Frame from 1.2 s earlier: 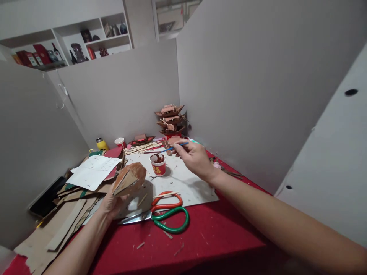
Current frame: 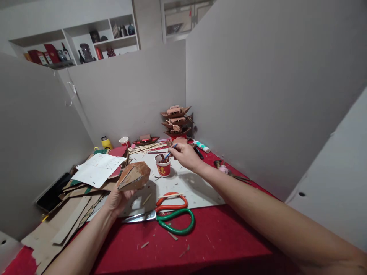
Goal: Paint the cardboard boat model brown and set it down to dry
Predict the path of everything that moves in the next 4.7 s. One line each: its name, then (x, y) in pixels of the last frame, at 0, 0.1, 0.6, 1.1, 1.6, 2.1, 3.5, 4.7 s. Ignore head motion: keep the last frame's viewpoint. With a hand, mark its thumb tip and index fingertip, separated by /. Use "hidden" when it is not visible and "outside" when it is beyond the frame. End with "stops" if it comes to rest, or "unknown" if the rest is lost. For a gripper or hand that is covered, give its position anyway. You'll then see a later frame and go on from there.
blue paintbrush: (169, 153) (172, 151) (181, 150) (168, 157) (162, 167) (163, 165) (164, 167) (165, 169)
right hand: (169, 148)/(170, 154) (171, 147)/(171, 153) (181, 144)/(184, 149) (176, 150)/(178, 155) (170, 159)/(167, 164) (172, 159)/(172, 163) (173, 162)/(173, 165) (174, 164)/(172, 167)

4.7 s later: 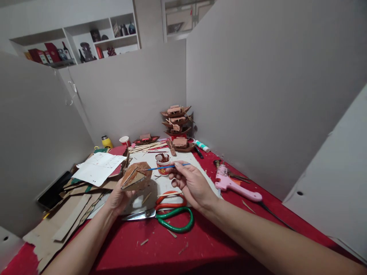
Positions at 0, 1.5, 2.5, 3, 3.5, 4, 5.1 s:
blue paintbrush: (165, 167) (166, 171) (167, 171) (163, 176) (164, 175) (169, 173) (171, 173)
right hand: (173, 162)/(172, 166) (177, 165)/(173, 167) (177, 167)/(176, 167) (174, 171)/(171, 171) (175, 170)/(172, 171) (181, 168)/(178, 169) (182, 168)/(180, 169)

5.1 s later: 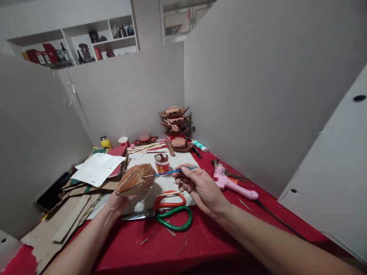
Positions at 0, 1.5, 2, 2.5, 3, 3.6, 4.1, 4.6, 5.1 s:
blue paintbrush: (170, 173) (172, 170) (168, 179) (166, 180) (169, 177) (164, 181) (175, 174) (158, 188) (179, 178)
right hand: (180, 168)/(179, 169) (181, 168)/(179, 168) (180, 175)/(176, 176) (179, 174)/(173, 176) (179, 171)/(176, 174) (177, 173)/(172, 176) (186, 169)/(182, 172) (169, 182)/(164, 185) (190, 174)/(185, 177)

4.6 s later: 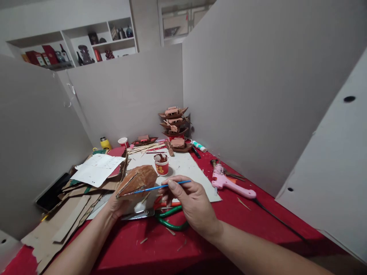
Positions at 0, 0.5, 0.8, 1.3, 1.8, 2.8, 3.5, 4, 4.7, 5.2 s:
cardboard boat model: (137, 183) (136, 184) (137, 183) (137, 182) (138, 183) (143, 186) (146, 188) stops
blue paintbrush: (157, 187) (178, 177) (174, 180) (174, 182) (165, 189) (174, 189) (176, 193) (181, 189) (180, 189) (185, 181)
left hand: (134, 182)/(141, 175) (134, 180)/(142, 173) (133, 181)/(141, 173) (132, 180)/(140, 173) (134, 181)/(141, 175) (141, 184)/(143, 174) (142, 187)/(142, 176) (143, 189)/(142, 172) stops
right hand: (168, 181)/(163, 184) (189, 173)/(184, 176) (186, 175)/(182, 178) (185, 177)/(181, 179) (177, 184)/(171, 186) (183, 186)/(177, 188) (184, 185)/(179, 193) (187, 181)/(184, 192) (184, 185)/(182, 192) (191, 176)/(188, 185)

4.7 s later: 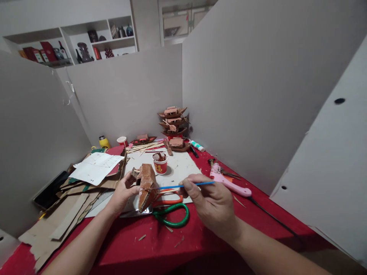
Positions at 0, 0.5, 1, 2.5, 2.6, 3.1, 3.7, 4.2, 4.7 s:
cardboard boat model: (147, 186) (148, 187) hidden (133, 175) (133, 175) (136, 177) (129, 170) stops
blue paintbrush: (179, 186) (184, 178) (180, 169) (166, 169) (168, 169) (154, 165) (174, 148) (162, 151) (165, 153)
right hand: (183, 182)/(181, 189) (190, 173)/(187, 183) (184, 166)/(182, 173) (170, 159)/(171, 167) (172, 160)/(173, 168) (161, 158)/(161, 165) (174, 143)/(176, 150) (159, 150)/(164, 157) (162, 151)/(167, 158)

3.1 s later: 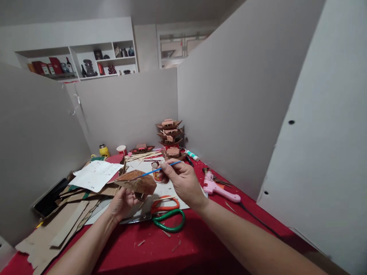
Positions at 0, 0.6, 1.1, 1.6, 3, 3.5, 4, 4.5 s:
cardboard boat model: (138, 183) (131, 176) (130, 174) (131, 175) (146, 181) stops
blue paintbrush: (156, 170) (172, 157) (161, 159) (163, 162) (158, 157) (149, 155) (157, 160) (151, 156)
left hand: (133, 183)/(140, 181) (126, 177)/(134, 179) (124, 175)/(132, 178) (125, 175)/(132, 178) (135, 176)/(148, 184) stops
right hand: (162, 164)/(161, 170) (173, 152)/(174, 158) (159, 159)/(163, 165) (161, 160)/(166, 167) (163, 151)/(170, 158) (152, 147)/(159, 156) (161, 150)/(167, 159) (155, 148)/(158, 154)

